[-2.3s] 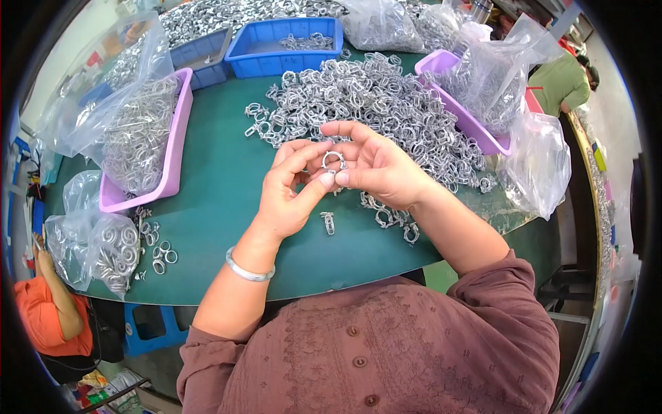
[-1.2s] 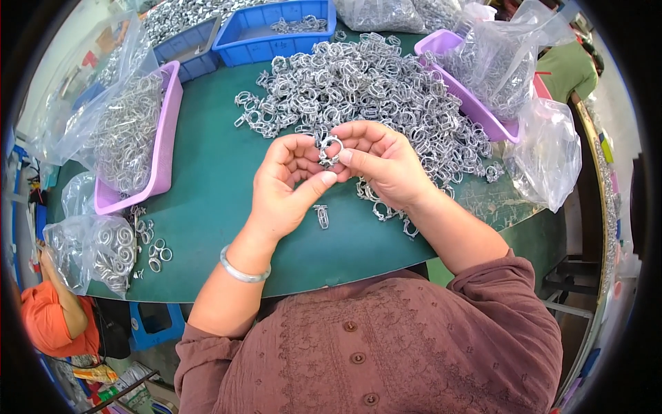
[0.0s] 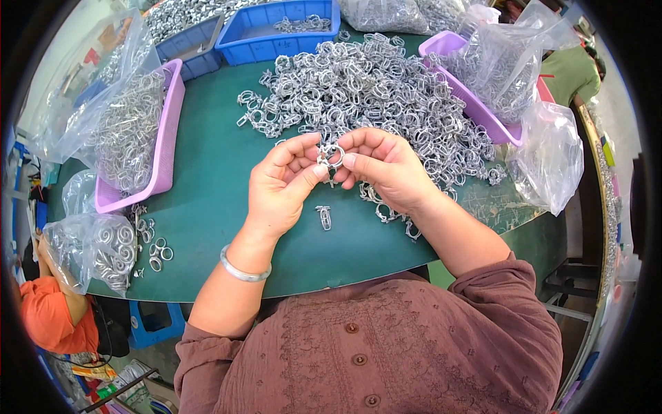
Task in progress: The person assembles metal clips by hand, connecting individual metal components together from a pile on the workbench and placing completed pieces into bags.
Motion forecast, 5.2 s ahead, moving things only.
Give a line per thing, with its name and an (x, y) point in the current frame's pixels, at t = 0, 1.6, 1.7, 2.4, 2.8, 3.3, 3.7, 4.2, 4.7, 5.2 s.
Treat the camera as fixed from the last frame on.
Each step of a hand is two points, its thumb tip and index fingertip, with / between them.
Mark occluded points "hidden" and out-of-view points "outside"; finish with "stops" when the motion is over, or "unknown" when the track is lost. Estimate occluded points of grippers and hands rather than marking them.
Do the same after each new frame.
silver metal ring clip: (331, 156) (333, 155) (333, 155) (328, 151) (593, 162) hidden hidden hidden hidden hidden
clear plastic bag with a few metal clips: (546, 157) (546, 157) (546, 157) (546, 157) (546, 157) (543, 151) (551, 151) (564, 167) (559, 146) (559, 153)
left hand: (321, 168)/(317, 136) (320, 166)/(322, 151) (320, 165)/(322, 151) (312, 161)/(319, 148) (312, 164)/(318, 153) (310, 164)/(315, 154) (314, 168)/(319, 158) (304, 164)/(308, 154) (314, 170)/(319, 160) (319, 173)/(322, 163)
right hand: (348, 157)/(339, 145) (349, 164)/(342, 132) (349, 164)/(342, 131) (355, 162)/(352, 150) (583, 168)/(588, 167) (562, 163)/(578, 135) (593, 137)/(591, 129) (590, 141)/(587, 130) (585, 114)/(590, 87) (571, 207)/(563, 185)

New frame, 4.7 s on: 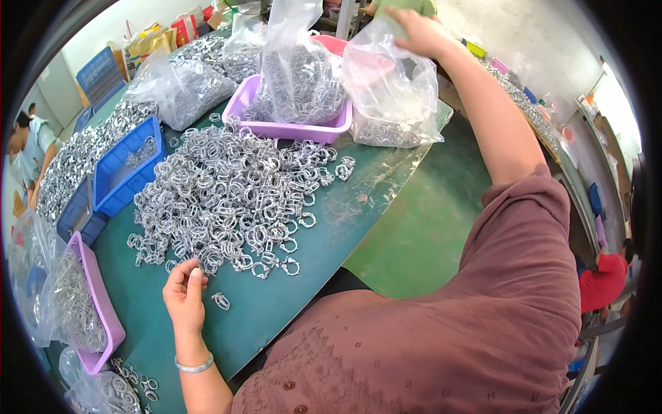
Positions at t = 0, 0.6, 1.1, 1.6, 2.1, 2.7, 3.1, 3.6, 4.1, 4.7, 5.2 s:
silver metal ring clip: (220, 300) (220, 300) (220, 300) (220, 300) (220, 300) (220, 300) (220, 300) (220, 300) (220, 300) (220, 300) (210, 288)
clear plastic bag with a few metal clips: (391, 91) (391, 98) (397, 96) (390, 94) (388, 100) (404, 87) (392, 90) (395, 89) (395, 83) (379, 99) (379, 99)
right hand: (398, 42)/(388, 13) (439, 129)/(419, 119) (430, 91)/(427, 70) (419, 62)/(414, 51) (416, 83)/(398, 86) (419, 15)/(414, 11) (426, 82)/(427, 75) (416, 47)/(419, 47) (407, 37)/(396, 28) (258, 220)/(249, 206) (213, 288)/(201, 276)

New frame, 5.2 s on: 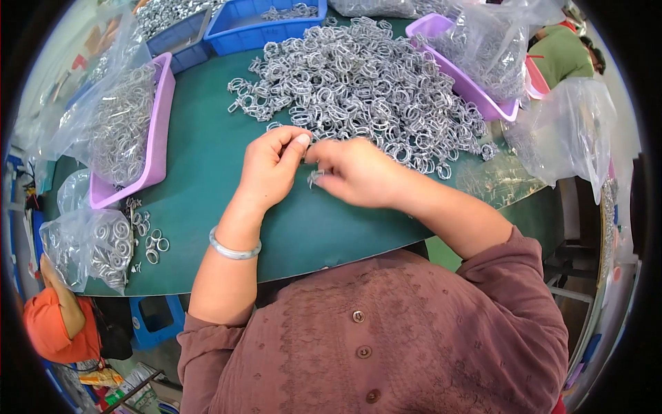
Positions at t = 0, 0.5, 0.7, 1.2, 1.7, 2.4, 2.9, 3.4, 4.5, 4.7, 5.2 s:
silver metal ring clip: (316, 179) (320, 140) (319, 137) (319, 137) (319, 135) (320, 135) (318, 140) (320, 134) (318, 131) (317, 132) (279, 151)
left hand: (303, 139)/(309, 139) (308, 140)/(312, 130) (307, 138)/(312, 131) (301, 136)/(314, 133) (297, 134)/(314, 131) (297, 136)/(315, 136) (301, 133)/(310, 141) (312, 146)/(313, 122) (305, 139)/(312, 121) (303, 137)/(313, 122) (260, 125)/(283, 117)
right hand: (320, 181)/(312, 161) (331, 133)/(322, 127) (332, 138)/(320, 129) (334, 139)/(321, 127) (335, 137)/(324, 119) (337, 133)/(328, 116) (336, 135)/(326, 116) (338, 137)/(328, 110) (337, 135)/(327, 106) (339, 134)/(328, 107) (349, 123)/(344, 108)

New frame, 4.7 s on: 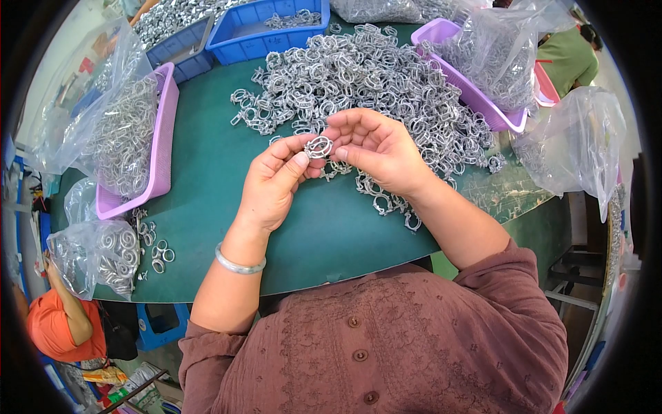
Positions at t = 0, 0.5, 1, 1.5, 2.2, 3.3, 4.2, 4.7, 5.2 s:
silver metal ring clip: (319, 148) (280, 167) (290, 177) (298, 177) (284, 171) stops
silver metal ring clip: hidden hidden (342, 119) (331, 150) (324, 145) (326, 148) (325, 150) (324, 150) (320, 153)
left hand: (304, 153)/(315, 137) (261, 141)/(284, 132) (297, 150)/(303, 138) (329, 171)/(330, 154) (317, 161)/(312, 148) (316, 162)/(311, 145) (315, 164)/(303, 129) (313, 164)/(300, 127) (313, 163)/(309, 131)
right hand: (340, 150)/(329, 121) (351, 137)/(346, 122) (353, 129)/(349, 123) (347, 153)/(327, 126) (341, 153)/(329, 131) (341, 153)/(330, 136) (343, 156)/(331, 120) (342, 161)/(330, 120) (342, 159)/(329, 125)

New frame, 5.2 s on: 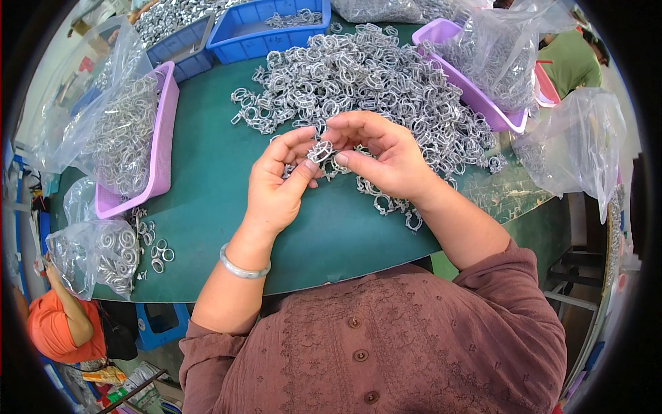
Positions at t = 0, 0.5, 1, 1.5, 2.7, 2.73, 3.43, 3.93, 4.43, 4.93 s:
silver metal ring clip: (289, 171) (288, 176) (287, 181) (288, 178) (296, 185) (296, 185) (298, 189) (295, 187) hidden hidden
silver metal ring clip: (321, 152) (311, 151) (297, 154) hidden hidden hidden hidden hidden hidden hidden
left hand: (314, 161)/(310, 130) (309, 160)/(315, 133) (293, 152)/(306, 135) (295, 150)/(302, 140) (304, 153)/(317, 136) (305, 153)/(317, 135) (309, 156)/(322, 136) (304, 152)/(315, 139) (310, 155)/(311, 148) (312, 159)/(315, 132)
right hand: (343, 158)/(330, 124) (344, 153)/(329, 126) (360, 130)/(352, 118) (347, 141)/(353, 133) (335, 159)/(326, 143) (334, 159)/(326, 143) (339, 148)/(328, 143) (338, 149)/(332, 141) (338, 156)/(335, 144) (342, 152)/(336, 133)

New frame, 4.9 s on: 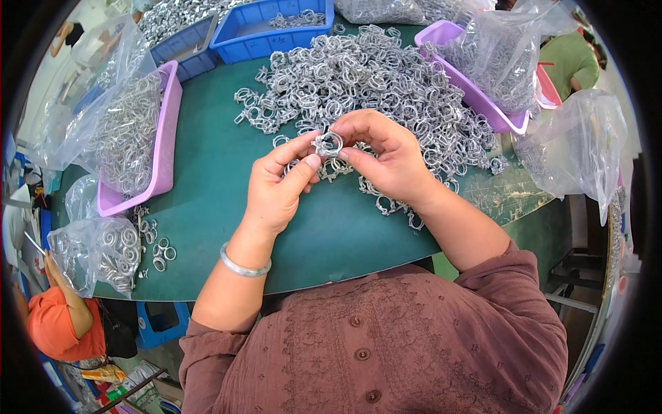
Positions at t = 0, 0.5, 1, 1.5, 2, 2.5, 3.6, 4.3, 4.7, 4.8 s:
silver metal ring clip: (328, 145) (327, 147) (321, 155) (290, 153) (297, 157) hidden hidden hidden hidden hidden
silver metal ring clip: hidden hidden hidden hidden hidden hidden (351, 126) (326, 144) stops
left hand: (315, 159)/(319, 133) (313, 156)/(320, 134) (308, 151)/(324, 135) (267, 139)/(294, 129) (285, 143)/(296, 128) (296, 147)/(309, 139) (316, 155)/(327, 150) (322, 161)/(317, 140) stops
right hand: (345, 152)/(339, 134) (345, 152)/(340, 132) (340, 158)/(337, 131) (357, 129)/(355, 118) (347, 127)/(344, 112) (358, 116)/(351, 111) (352, 122)/(346, 113) (344, 152)/(333, 125) (345, 141)/(337, 121) (344, 142)/(336, 123)

